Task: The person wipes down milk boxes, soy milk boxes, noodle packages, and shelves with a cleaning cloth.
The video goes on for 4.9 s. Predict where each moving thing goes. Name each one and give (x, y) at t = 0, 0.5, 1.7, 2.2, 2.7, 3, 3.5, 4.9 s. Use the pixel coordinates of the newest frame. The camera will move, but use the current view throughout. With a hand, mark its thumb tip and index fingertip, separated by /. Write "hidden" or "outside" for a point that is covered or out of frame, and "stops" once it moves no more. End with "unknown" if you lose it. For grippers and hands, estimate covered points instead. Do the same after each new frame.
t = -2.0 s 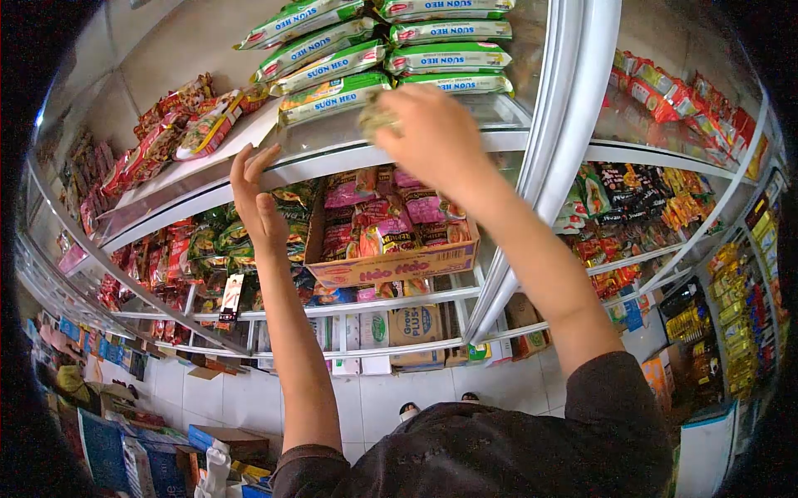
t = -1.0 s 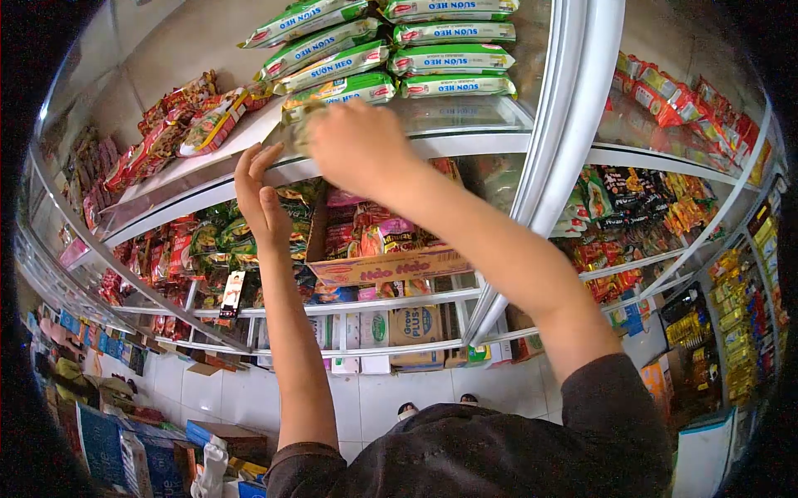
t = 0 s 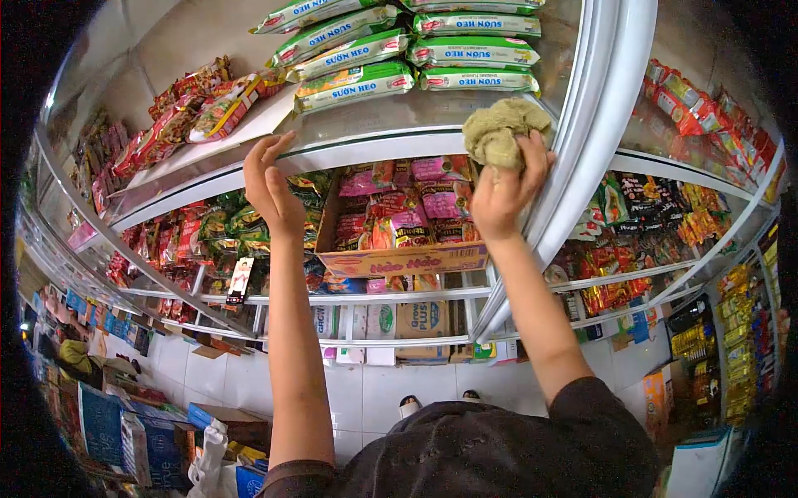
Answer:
olive-green cleaning cloth: (504, 131) (482, 136) (393, 289) (350, 288) (358, 291) (384, 296) (350, 289) (350, 291)
left hand: (271, 168)/(283, 134) (272, 157)/(284, 133) (360, 308)/(349, 295) (352, 308)/(346, 294) stops
right hand: (488, 161)/(489, 140) (468, 163)/(467, 145) (400, 304)/(396, 296) (358, 299)/(354, 293) (368, 298)/(358, 284) (396, 307)/(384, 292) (360, 299)/(354, 290) (356, 297)/(354, 287)

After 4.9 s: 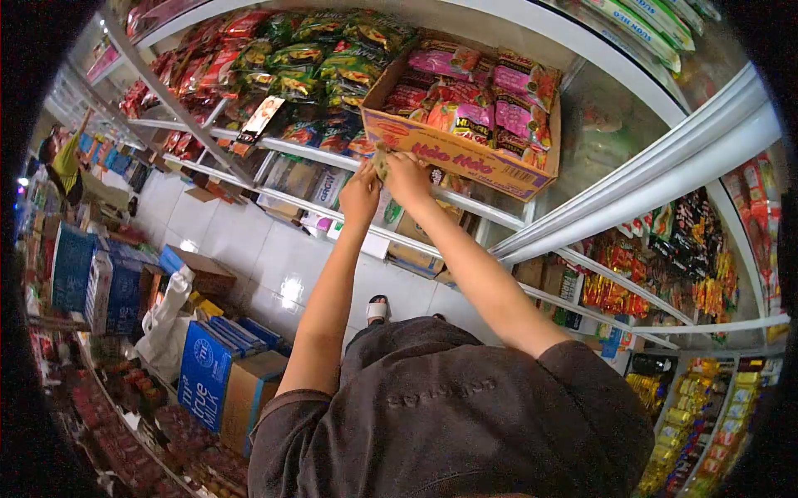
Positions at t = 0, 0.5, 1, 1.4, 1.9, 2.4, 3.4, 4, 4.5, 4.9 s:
olive-green cleaning cloth: (382, 163) (415, 170) (504, 296) (588, 284) (556, 214) (564, 226) (647, 272) (627, 255) (647, 286) (602, 331)
left hand: (374, 179)/(375, 165) (374, 179)/(376, 165) (371, 179)/(376, 167) (401, 206)/(403, 198) (557, 279)/(560, 251) (549, 265)/(546, 257) (548, 266)/(545, 261) (548, 259)/(545, 252) (547, 266)/(551, 242) (567, 316)/(568, 313)
right hand: (385, 171)/(388, 160) (414, 179)/(424, 166) (499, 294)/(509, 291) (581, 286)/(594, 282) (550, 222)/(554, 201) (563, 240)/(567, 217) (643, 272)/(646, 266) (624, 262)/(627, 255) (642, 293)/(648, 286) (595, 340)/(597, 335)

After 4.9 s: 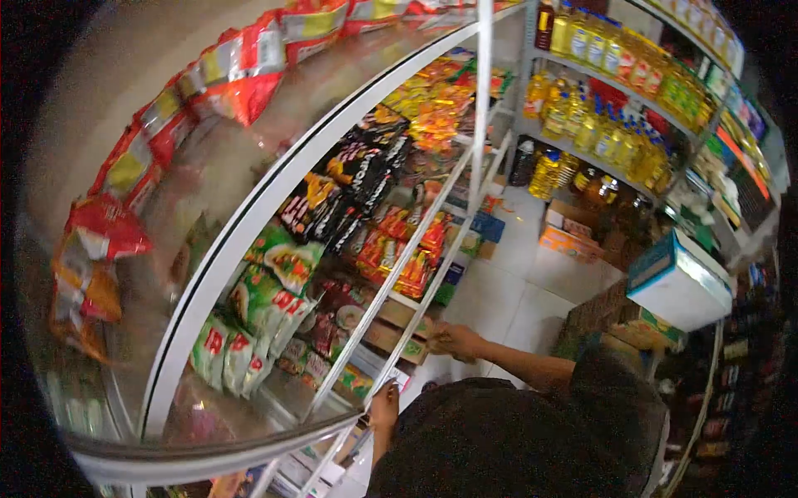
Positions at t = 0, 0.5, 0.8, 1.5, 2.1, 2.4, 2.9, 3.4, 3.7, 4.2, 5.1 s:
olive-green cleaning cloth: (430, 332) (453, 337) (511, 306) (692, 271) (697, 262) (700, 261) (708, 272) (711, 273) (729, 291) (703, 268) (714, 276)
left hand: (396, 388)/(395, 381) (452, 354)/(456, 346) (503, 317)/(504, 311) (654, 268)/(656, 264) (702, 162)/(709, 164) (687, 86)/(700, 84) (702, 97)/(712, 91) (724, 123)/(731, 115) (726, 223)/(734, 219) (703, 253)/(703, 250) (713, 272)/(720, 266)
right hand: (437, 347)/(434, 336) (453, 350)/(453, 329) (519, 319)/(528, 298) (684, 280)/(695, 265) (689, 264)/(701, 260) (692, 264)/(704, 261) (703, 274)/(713, 270) (703, 279)/(715, 273) (724, 293)/(732, 291) (699, 274)/(705, 269) (711, 279)/(718, 289)

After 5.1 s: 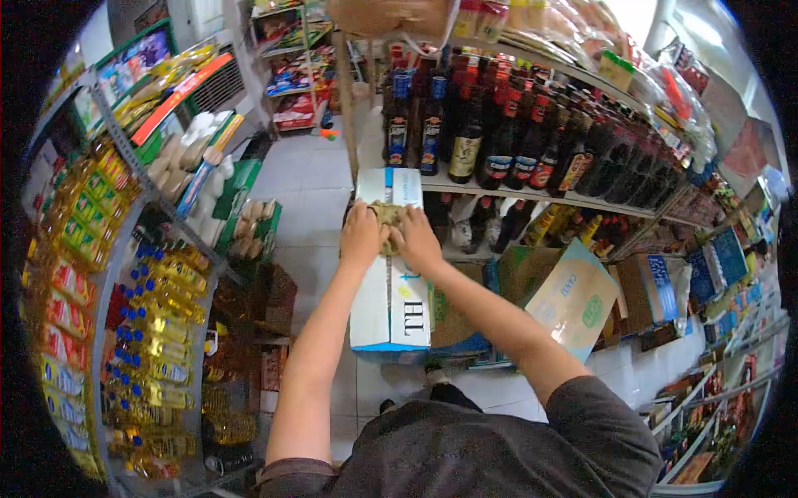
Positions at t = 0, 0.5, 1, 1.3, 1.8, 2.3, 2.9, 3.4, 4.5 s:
olive-green cleaning cloth: (387, 222) (386, 180) (378, 244) (351, 326) (344, 268) (363, 257) (362, 239) (359, 292) (451, 298)
left hand: (381, 225)/(371, 208) (377, 172)/(369, 165) (376, 253)/(364, 235) (349, 333)/(344, 320) (354, 270)/(346, 253) (367, 260)/(362, 253) (365, 240)/(366, 231) (363, 308)/(365, 291) (432, 246)/(432, 233)
right hand: (391, 229)/(401, 210) (388, 233)/(404, 207) (392, 236)/(400, 211) (363, 268)/(357, 241) (360, 267)/(353, 239) (361, 267)/(353, 239) (360, 268)/(353, 239) (359, 267)/(355, 239) (446, 308)/(455, 288)

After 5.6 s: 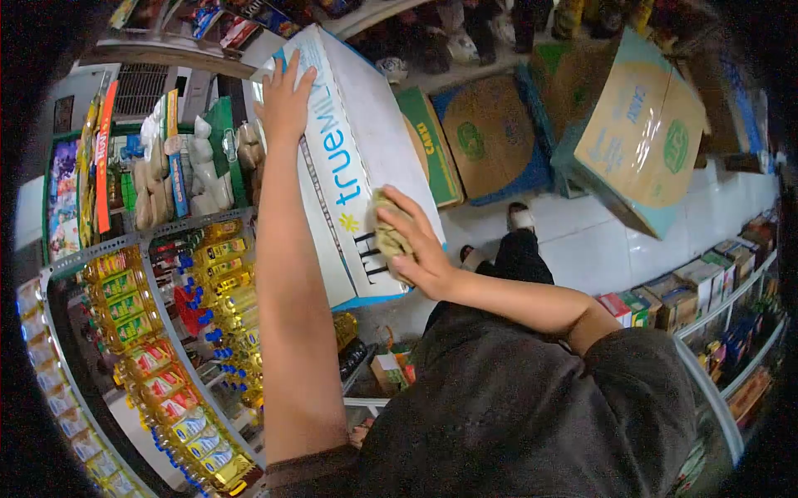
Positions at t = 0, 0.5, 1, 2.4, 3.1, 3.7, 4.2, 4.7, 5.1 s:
olive-green cleaning cloth: (390, 233) (397, 179) (410, 156) (382, 104) (410, 126) (397, 90) (432, 187) (316, 38) (381, 112)
right hand: (392, 259)/(380, 209) (403, 173)/(391, 147) (405, 148)/(404, 129) (381, 113)/(380, 98) (419, 145)/(414, 128) (406, 98)/(395, 87) (436, 206)/(427, 185) (324, 59)/(314, 38) (378, 134)/(379, 107)

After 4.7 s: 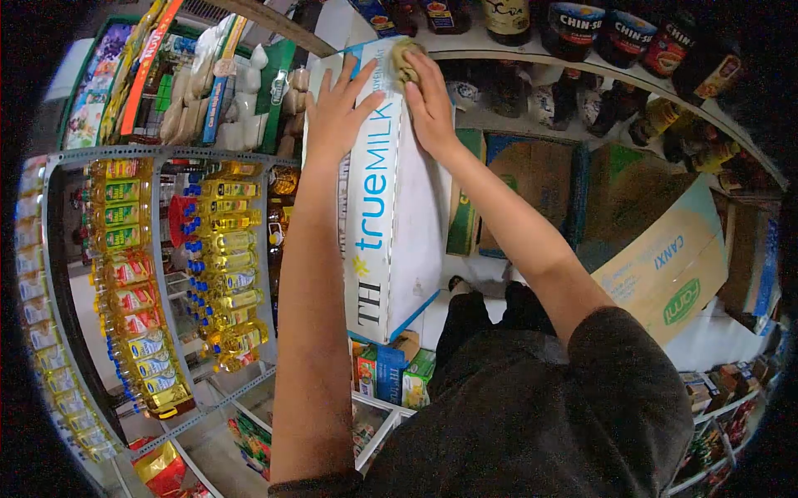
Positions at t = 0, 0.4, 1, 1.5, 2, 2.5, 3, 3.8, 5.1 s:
olive-green cleaning cloth: (405, 59) (436, 157) (429, 219) (454, 192) (429, 204) (425, 299) (417, 304) (379, 303) (342, 72)
right hand: (404, 86)/(403, 57) (424, 179)/(437, 149) (409, 239)/(428, 205) (439, 210)/(450, 190) (423, 211)/(434, 183) (439, 285)/(426, 282) (448, 304)/(419, 289) (389, 292)/(380, 295) (340, 100)/(343, 69)

